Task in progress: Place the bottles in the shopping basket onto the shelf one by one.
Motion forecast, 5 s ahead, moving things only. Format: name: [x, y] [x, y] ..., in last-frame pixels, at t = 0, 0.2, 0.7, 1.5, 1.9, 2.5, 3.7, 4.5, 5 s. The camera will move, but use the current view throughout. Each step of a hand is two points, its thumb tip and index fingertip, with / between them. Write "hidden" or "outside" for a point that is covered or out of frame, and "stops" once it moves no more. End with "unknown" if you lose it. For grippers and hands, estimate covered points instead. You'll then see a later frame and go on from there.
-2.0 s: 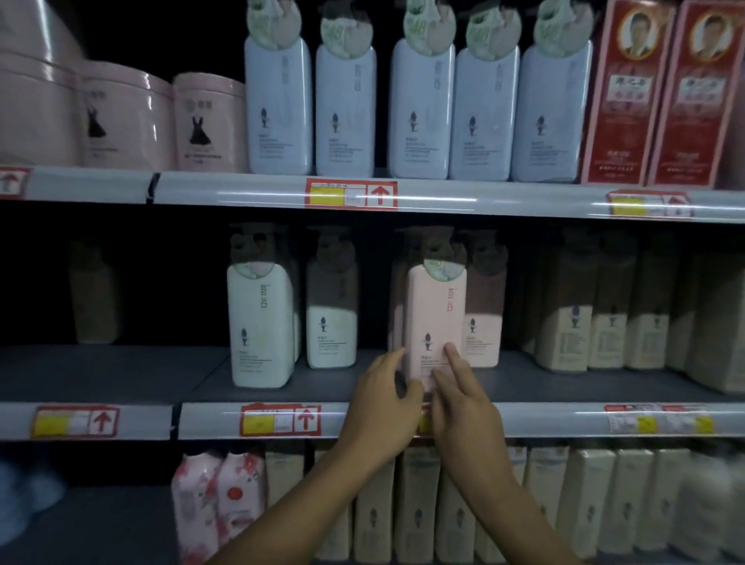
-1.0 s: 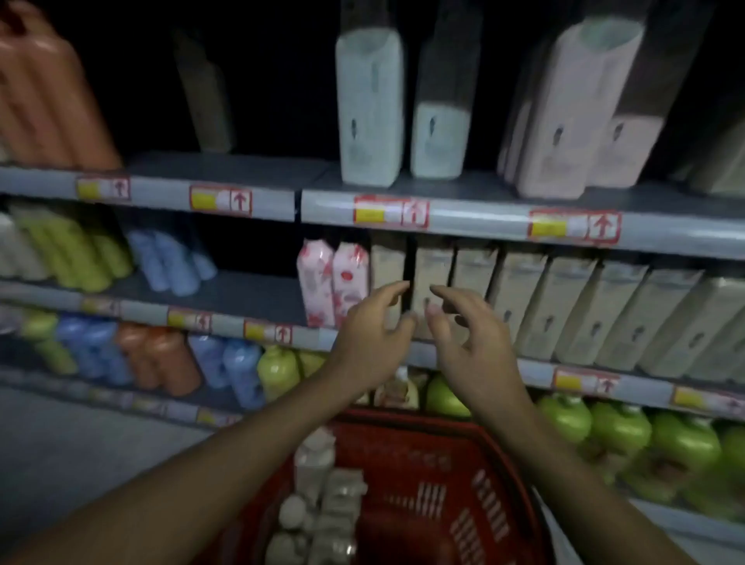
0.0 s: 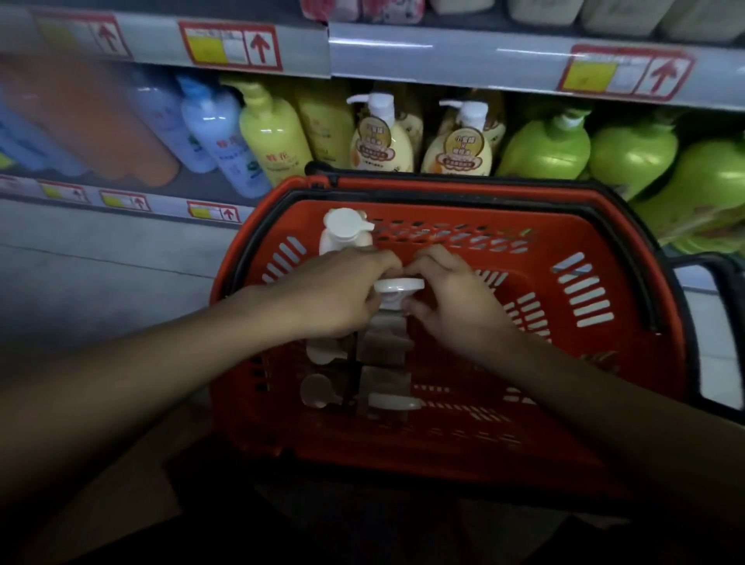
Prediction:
tall beige rectangular pump bottle: [393, 298] [390, 308] [391, 284] [503, 184] [550, 294] outside hidden hidden hidden
left hand: [382, 293]/[398, 277] [368, 295]/[390, 280] [378, 313]/[375, 260] [449, 132]/[483, 149] [567, 225]/[548, 196] outside/[742, 172] unknown
right hand: [404, 304]/[402, 278] [394, 297]/[400, 288] [403, 252]/[427, 253] [510, 190]/[490, 172] [432, 329]/[490, 231] [633, 299]/[665, 214] unknown

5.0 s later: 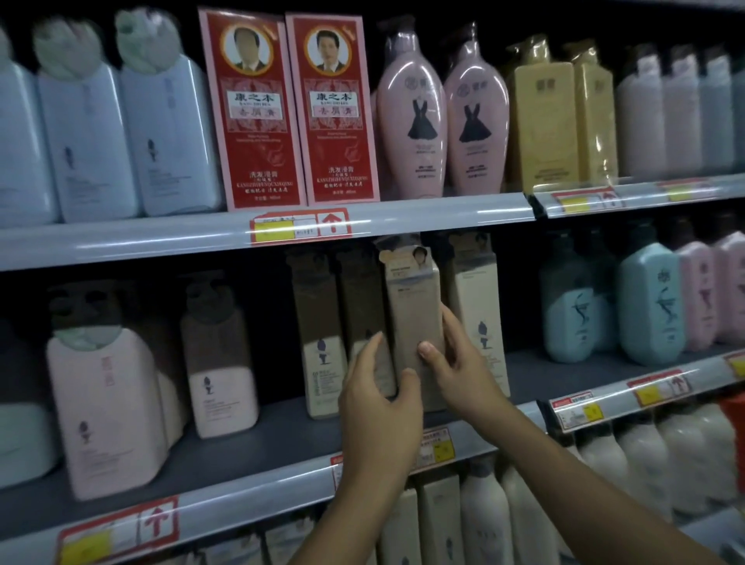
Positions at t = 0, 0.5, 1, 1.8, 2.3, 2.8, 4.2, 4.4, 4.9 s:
left hand: [407, 362]/[381, 324] [389, 364]/[384, 334] [368, 407]/[366, 365] outside/[135, 560] outside outside outside outside outside
right hand: [424, 343]/[437, 302] [415, 349]/[442, 328] [406, 377]/[444, 363] outside outside outside outside outside outside

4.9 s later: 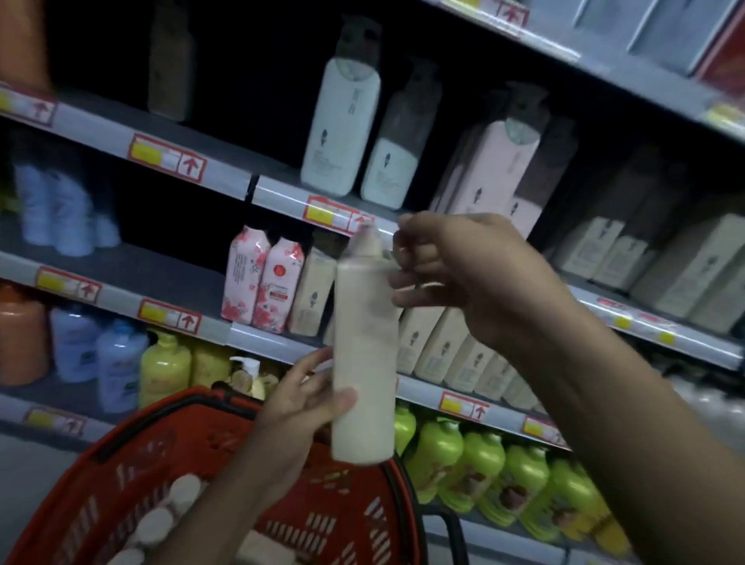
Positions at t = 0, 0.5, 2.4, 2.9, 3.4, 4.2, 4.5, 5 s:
tall beige rectangular pump bottle: [364, 350] outside [700, 223] [701, 223] [743, 240] stops
cream pump bottle with round green tag: [268, 551] [268, 551] [268, 551] [268, 551] [268, 551] [263, 556] [258, 560] outside
left hand: [354, 393]/[342, 354] [562, 333]/[564, 322] unknown
right hand: [402, 221]/[397, 246] [599, 335]/[612, 305] [638, 242]/[670, 255] [641, 246]/[676, 251] [499, 305]/[491, 303] outside/[293, 545] outside/[290, 554] outside/[300, 564]

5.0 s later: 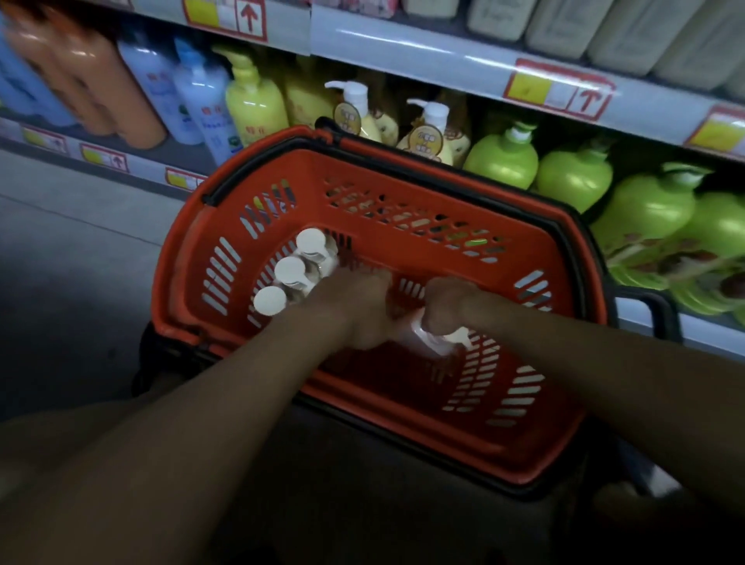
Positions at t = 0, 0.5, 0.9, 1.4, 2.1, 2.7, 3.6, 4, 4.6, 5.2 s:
cream pump bottle with round green tag: [426, 334] [457, 358] [444, 344] [539, 310] hidden hidden hidden hidden hidden hidden
left hand: [399, 317]/[389, 288] [428, 356]/[423, 322] [428, 347]/[425, 320] [520, 353]/[511, 262] unknown
right hand: [426, 321]/[435, 321] [454, 347]/[452, 340] [437, 343]/[428, 326] [511, 243]/[522, 250] unknown

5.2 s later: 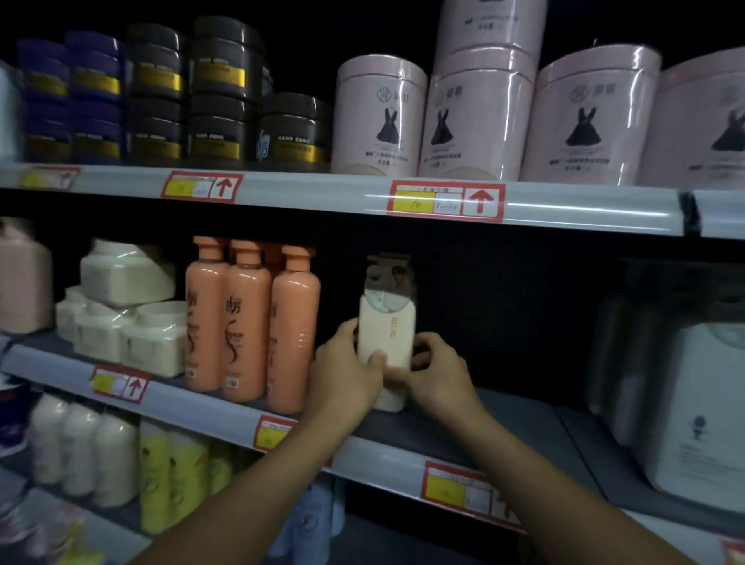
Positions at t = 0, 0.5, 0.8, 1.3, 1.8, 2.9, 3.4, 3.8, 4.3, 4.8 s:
left hand: [378, 352]/[364, 318] [377, 365]/[368, 353] [369, 364]/[355, 345] [564, 550]/[559, 530] outside outside outside outside outside outside
right hand: [381, 368]/[406, 346] [392, 376]/[406, 374] [386, 369]/[402, 376] outside outside outside outside outside outside outside

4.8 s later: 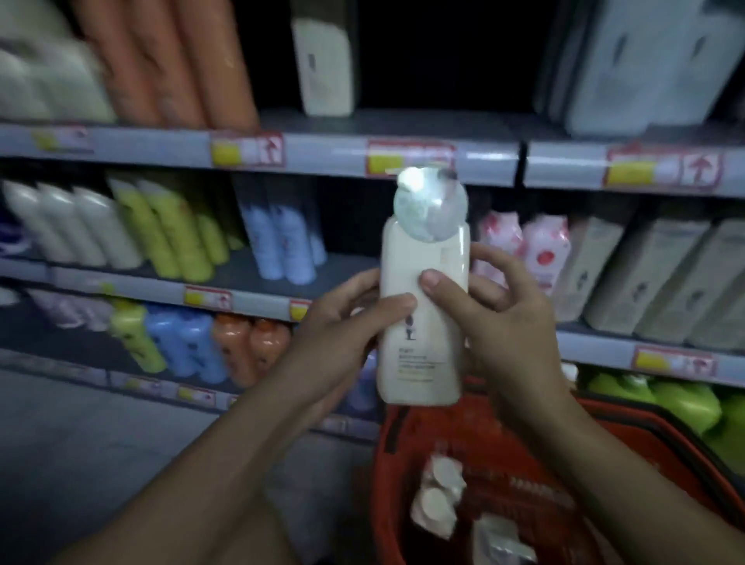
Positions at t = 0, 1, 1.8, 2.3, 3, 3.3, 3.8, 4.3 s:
cream pump bottle with round green tag: [424, 297] [305, 25] [299, 11] hidden hidden hidden hidden hidden
cream pump bottle with round green tag: [445, 478] [445, 478] [445, 478] [445, 478] [446, 473] [467, 485] [496, 429] [504, 403]
left hand: [413, 307]/[411, 277] [290, 39]/outside [325, 49]/[288, 6] [476, 399]/[471, 369] [429, 503]/[448, 504] [470, 497]/[474, 461] [474, 388]/[456, 361] [531, 438]/[515, 428]
right hand: [429, 279]/[461, 248] [304, 19]/outside [357, 30]/[375, 26] [527, 383]/[527, 383] [495, 496]/[489, 474] [492, 499]/[489, 468] [474, 441]/[501, 424] [500, 445]/[527, 433]

